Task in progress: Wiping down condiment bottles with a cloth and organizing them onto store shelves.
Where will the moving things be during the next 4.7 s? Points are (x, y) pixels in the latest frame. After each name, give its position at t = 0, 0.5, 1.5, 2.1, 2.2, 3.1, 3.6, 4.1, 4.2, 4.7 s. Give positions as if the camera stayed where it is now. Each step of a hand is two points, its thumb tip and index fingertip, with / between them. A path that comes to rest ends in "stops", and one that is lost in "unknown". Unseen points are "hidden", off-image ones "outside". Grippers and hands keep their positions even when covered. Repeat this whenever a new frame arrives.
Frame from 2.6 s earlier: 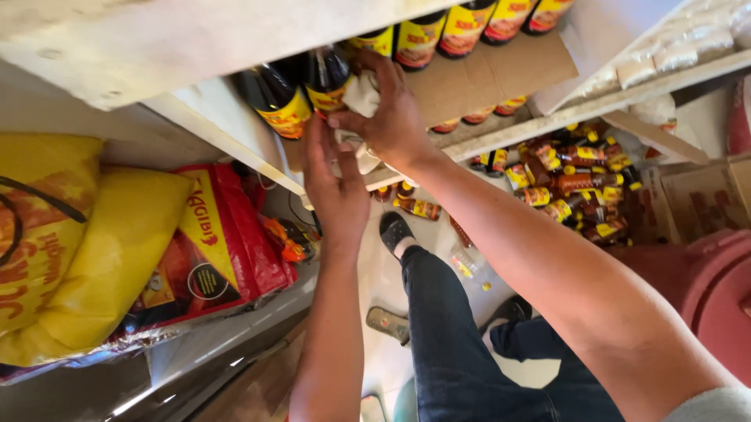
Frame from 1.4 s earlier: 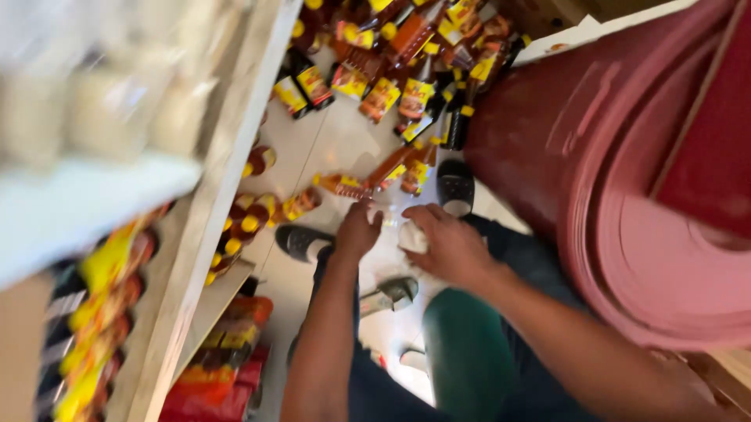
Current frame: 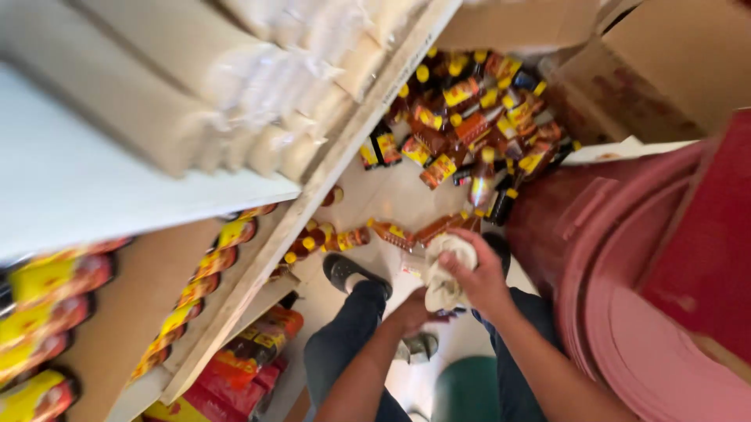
white cloth: (446, 270) outside outside outside outside outside outside outside outside outside
dark sauce bottle with yellow cap: (441, 313) (426, 338) outside outside outside outside outside outside outside outside
left hand: (444, 304)/(444, 288) outside/(430, 388) outside/(395, 409) outside outside outside outside outside outside outside
right hand: (434, 263)/(445, 236) outside/(409, 407) outside outside outside outside outside outside outside outside

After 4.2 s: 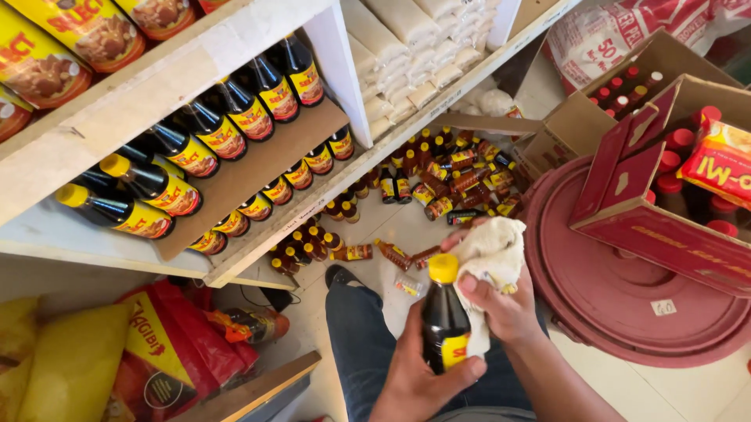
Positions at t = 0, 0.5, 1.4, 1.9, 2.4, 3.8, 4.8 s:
white cloth: (490, 258) (455, 266) (431, 334) (431, 336) (442, 337) (434, 316) (430, 301)
dark sauce bottle with yellow cap: (446, 319) (449, 340) (396, 282) (398, 281) (380, 293) (398, 310) (411, 322)
left hand: (478, 361)/(445, 298) (476, 365)/(457, 325) (361, 298)/(407, 287) (365, 300)/(399, 277) (337, 297)/(381, 279) (368, 321)/(388, 282) (376, 303)/(405, 285)
right hand: (464, 282)/(477, 223) (433, 310)/(453, 215) (405, 349)/(417, 319) (413, 350)/(412, 315) (425, 352)/(430, 314) (419, 334)/(420, 299) (416, 313)/(414, 292)

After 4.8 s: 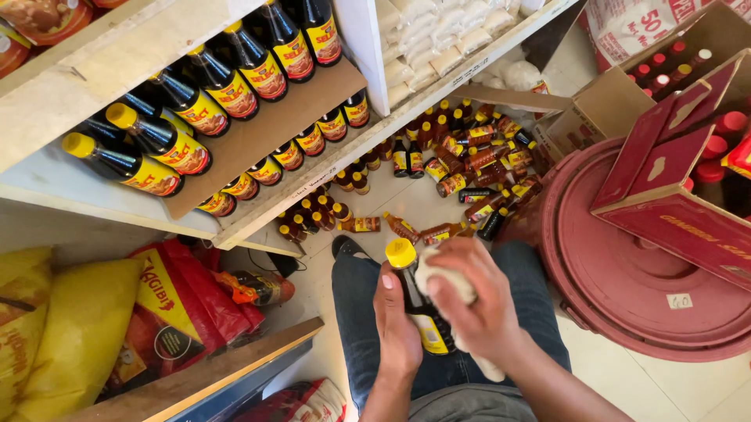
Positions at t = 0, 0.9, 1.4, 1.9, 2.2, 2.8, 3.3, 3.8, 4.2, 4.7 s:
white cloth: (445, 279) (436, 321) (446, 297) (455, 311) (439, 324) (457, 313) (459, 311) (459, 313) (462, 332) (463, 323)
dark sauce bottle with yellow cap: (421, 299) (401, 281) (407, 296) (404, 295) (398, 286) (399, 287) (396, 288) (393, 287) (396, 292) (408, 295)
left hand: (387, 277)/(417, 261) (361, 274)/(394, 266) (365, 277)/(397, 265) (358, 279)/(394, 269) (353, 278)/(391, 274) (352, 273)/(383, 263) (342, 275)/(378, 261) (338, 277)/(379, 262) (337, 279)/(380, 263) (352, 274)/(406, 259)
right hand: (428, 290)/(428, 268) (416, 331)/(421, 315) (427, 304)/(428, 289) (431, 313)/(430, 301) (416, 342)/(415, 328) (437, 307)/(434, 302) (440, 307)/(439, 299) (443, 319)/(441, 305) (450, 314)/(446, 301) (450, 333)/(456, 296)

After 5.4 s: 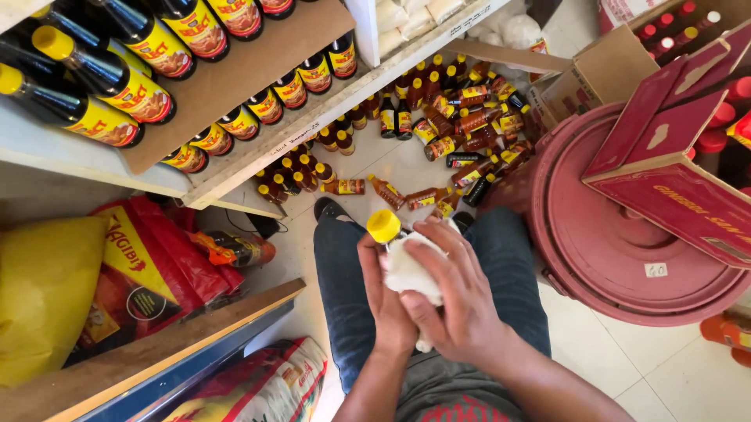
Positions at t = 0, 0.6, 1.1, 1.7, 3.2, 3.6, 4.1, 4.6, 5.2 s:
white cloth: (412, 268) (429, 280) (425, 289) (435, 287) (456, 288) (510, 283) (488, 262) (441, 299) (445, 288)
dark sauce bottle with yellow cap: (393, 252) (406, 255) (402, 259) (399, 254) (402, 248) (424, 263) (404, 264) (407, 260) (419, 292)
left hand: (390, 261)/(391, 234) (403, 255)/(405, 227) (380, 250)/(408, 238) (387, 251)/(394, 232) (378, 249)/(395, 215) (395, 255)/(398, 220) (364, 247)/(387, 231) (386, 256)/(393, 232) (394, 273)/(406, 248)
right hand: (407, 291)/(412, 239) (425, 266)/(428, 221) (423, 256)/(415, 220) (420, 248)/(407, 213) (446, 302)/(456, 257) (544, 278)/(488, 252) (476, 258)/(513, 234) (419, 318)/(429, 299) (426, 276)/(431, 259)

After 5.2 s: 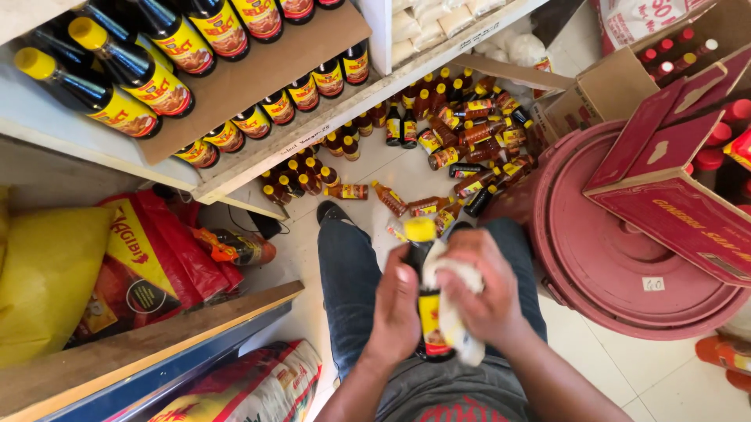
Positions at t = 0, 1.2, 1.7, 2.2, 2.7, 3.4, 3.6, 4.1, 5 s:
white cloth: (455, 287) (473, 284) (473, 290) (462, 290) (436, 332) (433, 310) (415, 259) (369, 234) (248, 105)
dark sauce bottle with yellow cap: (429, 291) (430, 338) (432, 303) (422, 318) (392, 262) (358, 250) (349, 251) (317, 222) (180, 76)
left hand: (406, 271)/(417, 248) (420, 281)/(454, 288) (452, 311)/(437, 283) (435, 314)/(418, 285) (410, 255)/(374, 223) (372, 247)/(340, 223) (367, 252)/(333, 225) (332, 242)/(298, 206) (198, 114)/(174, 99)
right hand: (438, 275)/(442, 258) (461, 286)/(450, 259) (444, 271)/(441, 265) (451, 272)/(443, 263) (445, 261)/(412, 274) (419, 268)/(416, 277) (394, 276)/(384, 236) (339, 250)/(329, 216) (220, 109)/(198, 65)

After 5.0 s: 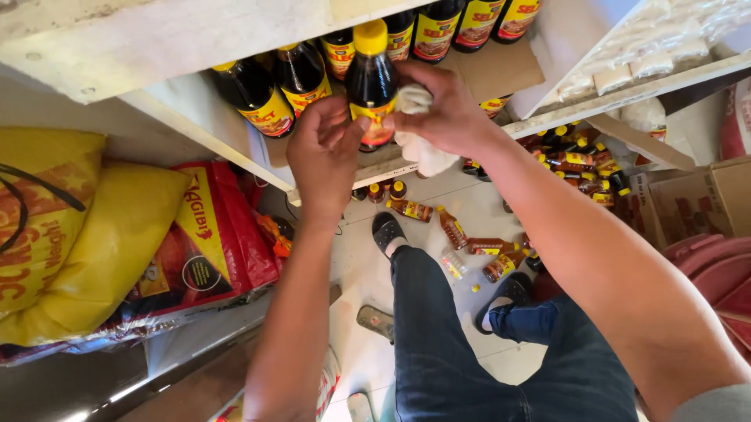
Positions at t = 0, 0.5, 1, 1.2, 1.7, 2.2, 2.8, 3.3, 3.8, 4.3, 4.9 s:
white cloth: (420, 131) (406, 113) (401, 112) (399, 112) (441, 129) (583, 284) (588, 307) (575, 297) (541, 300) outside (603, 394)
dark sauce bottle with yellow cap: (372, 88) (360, 76) (358, 75) (357, 74) (373, 60) stops
dark sauce bottle with yellow cap: hidden hidden hidden hidden hidden hidden hidden (362, 235) (404, 252) (523, 360) (567, 347)
left hand: (364, 127)/(344, 106) (362, 109)/(347, 99) (359, 107)/(343, 91) (359, 114)/(342, 92) (376, 163)/(370, 151) (389, 232)/(391, 228) (367, 230)/(356, 227) (363, 234)/(353, 226) (386, 259)/(375, 239) (512, 301)/(517, 273) (586, 386)/(578, 341)
right hand: (389, 128)/(383, 76) (376, 107)/(376, 51) (373, 99)/(378, 47) (371, 98)/(383, 52) (419, 131)/(432, 95) (566, 272)/(577, 259) (572, 300)/(579, 292) (559, 295)/(568, 282) (542, 291)/(538, 263) (560, 417)/(516, 338) (560, 419)/(580, 345)

